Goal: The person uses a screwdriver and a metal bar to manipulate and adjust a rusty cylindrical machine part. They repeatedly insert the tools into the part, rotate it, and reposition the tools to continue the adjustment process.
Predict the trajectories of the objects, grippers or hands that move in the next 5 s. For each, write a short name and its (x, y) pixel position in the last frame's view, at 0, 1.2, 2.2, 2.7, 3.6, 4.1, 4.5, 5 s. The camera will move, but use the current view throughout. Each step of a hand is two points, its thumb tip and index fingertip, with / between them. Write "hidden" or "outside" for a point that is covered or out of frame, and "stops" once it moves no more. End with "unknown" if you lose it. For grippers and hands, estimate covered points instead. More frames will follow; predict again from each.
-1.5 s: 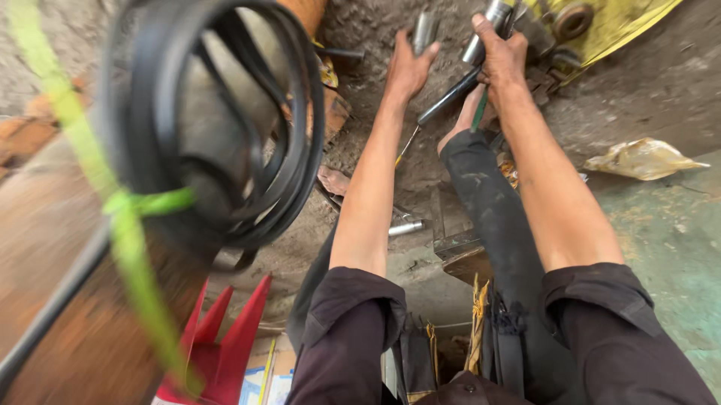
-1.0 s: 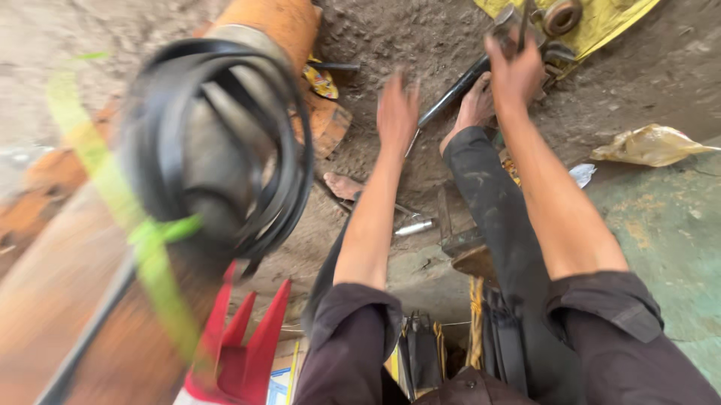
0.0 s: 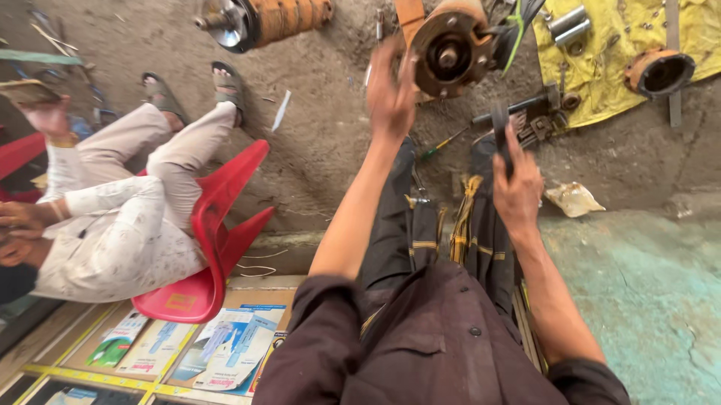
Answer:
rusty cylindrical pump motor with coiled cable: (456, 39) (459, 50) (439, 40) (458, 30) (449, 26) (423, 31) (432, 23) (444, 47)
flat metal file with green handle: (502, 144) (505, 133) hidden hidden (638, 124) (544, 102) (511, 117) (554, 87)
shiny steel coupling sleeve: (567, 20) (567, 20) (567, 20) (567, 20) (603, 110) (484, 79) (463, 87) (495, 69)
left hand: (409, 74)/(401, 56) (413, 42)/(427, 25) (384, 59)/(342, 41) (397, 60)/(356, 61) (390, 57)/(407, 38) (439, 88)/(418, 55) (480, 78)/(475, 47) (457, 91)/(435, 58)
right hand: (498, 161)/(511, 132) (491, 145)/(512, 128) unknown

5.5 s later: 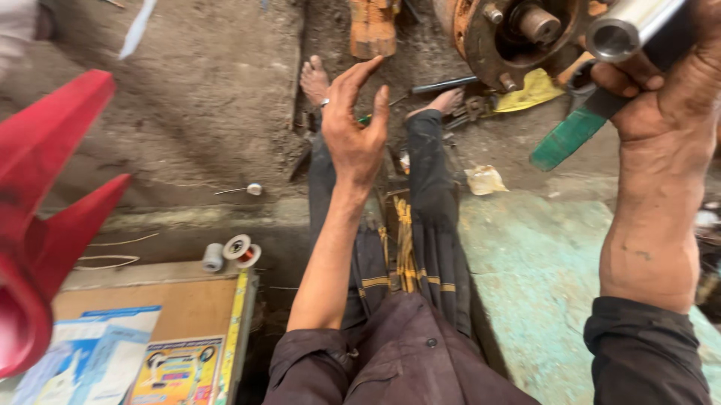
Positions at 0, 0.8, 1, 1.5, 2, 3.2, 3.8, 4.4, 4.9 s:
rusty cylindrical pump motor with coiled cable: (507, 23) (507, 23) (512, 8) outside outside stops
flat metal file with green handle: (614, 96) (638, 122) (612, 134) (665, 122) (588, 166) (544, 181) (536, 183) (523, 179) (537, 191)
shiny steel coupling sleeve: (633, 23) (583, 54) (576, 61) (551, 42) (555, 55) (547, 45) (551, 47) (558, 42) (615, 85)
left hand: (385, 88)/(375, 62) (452, 87)/(437, 39) (520, 84)/(532, 20) (516, 60)/outside (529, 82)/(572, 18) (495, 93)/(544, 25) (526, 87)/(551, 22) (545, 85)/(574, 24) (576, 165)/(504, 82)
right hand: (703, 16)/(652, 36) (560, 77)/(621, 24) (553, 83)/(608, 33) (587, 126)/(652, 49) (563, 165)/(581, 121) (529, 170)/(524, 149) (520, 170)/(517, 152) (506, 166)/(504, 149) (523, 177)/(521, 160)

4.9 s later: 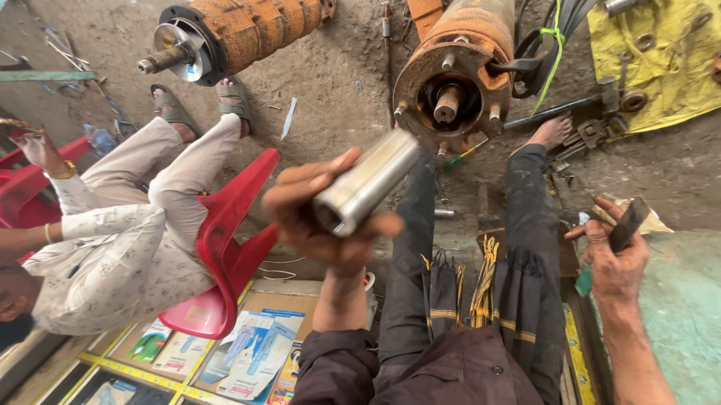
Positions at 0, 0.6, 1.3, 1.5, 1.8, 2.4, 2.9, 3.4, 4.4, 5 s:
flat metal file with green handle: (617, 239) (605, 237) (598, 237) (597, 235) (585, 229) (573, 220) (548, 226) (633, 123) (505, 185) (485, 177)
shiny steel coupling sleeve: (367, 182) (442, 119) (443, 121) (450, 120) (451, 121) (444, 193) (526, 197) (612, 112) (587, 68) hidden
left hand: (398, 233)/(328, 180) (482, 139)/(420, 118) (468, 144)/(448, 109) (473, 138)/(450, 104) (476, 141)/(456, 102) (469, 250)/(433, 192) (507, 225)/(489, 183) (415, 204)/(409, 192) (434, 65)/(428, 41) (423, 68)/(433, 41)
right hand: (589, 222)/(595, 200) (578, 222)/(585, 203) (573, 223)/(579, 207) (570, 220)/(576, 201) (562, 218)/(571, 199) (550, 227)/(548, 212) (538, 194)/(531, 199) (614, 110)/(626, 121) (496, 207)/(512, 169) (480, 187)/(487, 148)

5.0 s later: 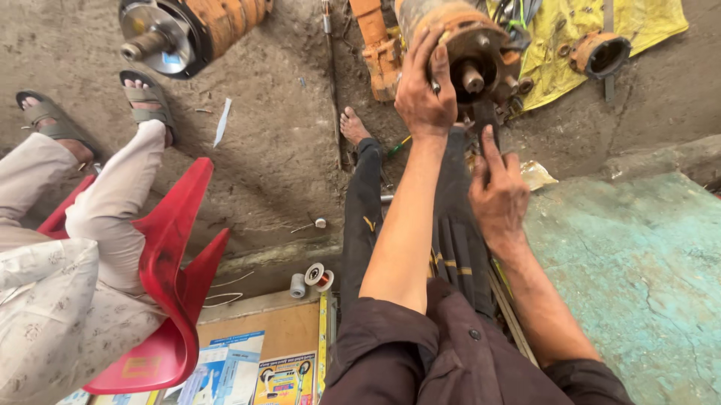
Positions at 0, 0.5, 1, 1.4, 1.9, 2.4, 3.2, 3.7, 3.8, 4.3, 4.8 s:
rusty cylindrical pump motor with coiled cable: (451, 34) (452, 33) (456, 40) (465, 49) (468, 56) (468, 54) (461, 48) (456, 41) (460, 47) (461, 55) (454, 54)
flat metal file with green handle: (487, 141) (494, 135) (500, 151) (480, 149) (485, 153) (485, 155) (485, 149) (485, 149) (484, 150) (490, 161) (494, 148)
left hand: (440, 51)/(439, 30) (440, 51)/(439, 29) (437, 53)/(437, 30) (438, 53)/(439, 32) (441, 55)/(440, 34) (440, 57)/(440, 37) (440, 57)/(440, 36) (439, 56)/(439, 35) (439, 56)/(438, 34) (435, 57)/(434, 34) (423, 55)/(417, 39)
right hand: (479, 150)/(489, 116) (483, 146)/(499, 111) (486, 159)/(496, 132) (468, 152)/(484, 127) (493, 123)/(483, 137) (493, 121)/(483, 134) (493, 112)/(482, 127) (492, 110)/(479, 125) (492, 115)/(481, 130) stops

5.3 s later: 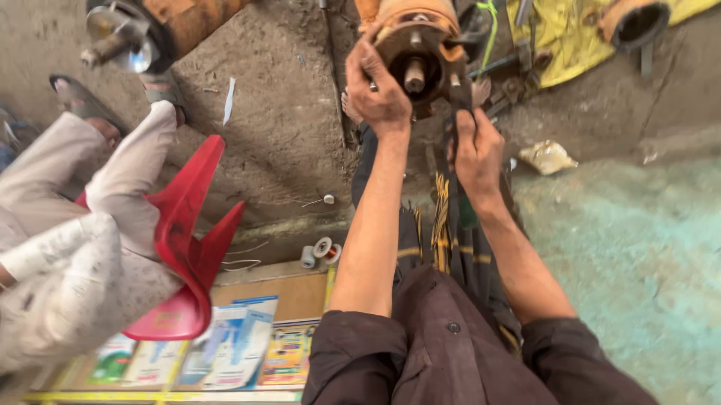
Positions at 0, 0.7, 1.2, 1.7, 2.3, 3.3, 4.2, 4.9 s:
rusty cylindrical pump motor with coiled cable: (415, 36) (419, 43) (419, 50) (418, 54) (419, 55) (421, 48) stops
flat metal file with green handle: (462, 135) (498, 146) (456, 162) (462, 154) (456, 146) (460, 157) (473, 146) (484, 142)
left hand: (366, 50)/(375, 26) (361, 53)/(374, 29) (361, 54)/(376, 30) (361, 57)/(374, 34) (363, 59)/(376, 34) (367, 60)/(376, 38) (374, 61)/(382, 36) (377, 60)/(387, 36)
right hand: (463, 117)/(451, 133) (515, 117)/(481, 109) (472, 130)/(455, 126) (461, 137)/(453, 120) (457, 124)/(446, 134) (459, 125)/(449, 133) (471, 122)/(463, 138) (480, 114)/(472, 130)

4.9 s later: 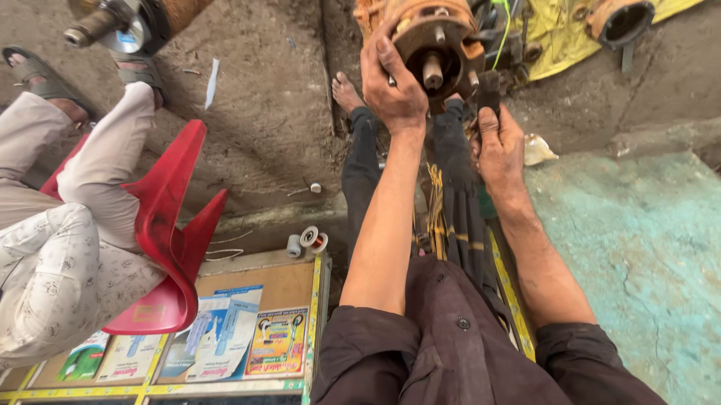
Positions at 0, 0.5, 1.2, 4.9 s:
rusty cylindrical pump motor with coiled cable: (428, 36) (425, 36) (426, 17) (445, 32)
flat metal file with green handle: (488, 135) (526, 146) (555, 77) (533, 54)
left hand: (386, 47)/(395, 22) (383, 39)/(385, 13) (390, 21)/outside (411, 19)/(407, 23)
right hand: (485, 106)/(476, 123) (519, 119)/(520, 117) (557, 109)/(567, 67) (566, 80)/(539, 55)

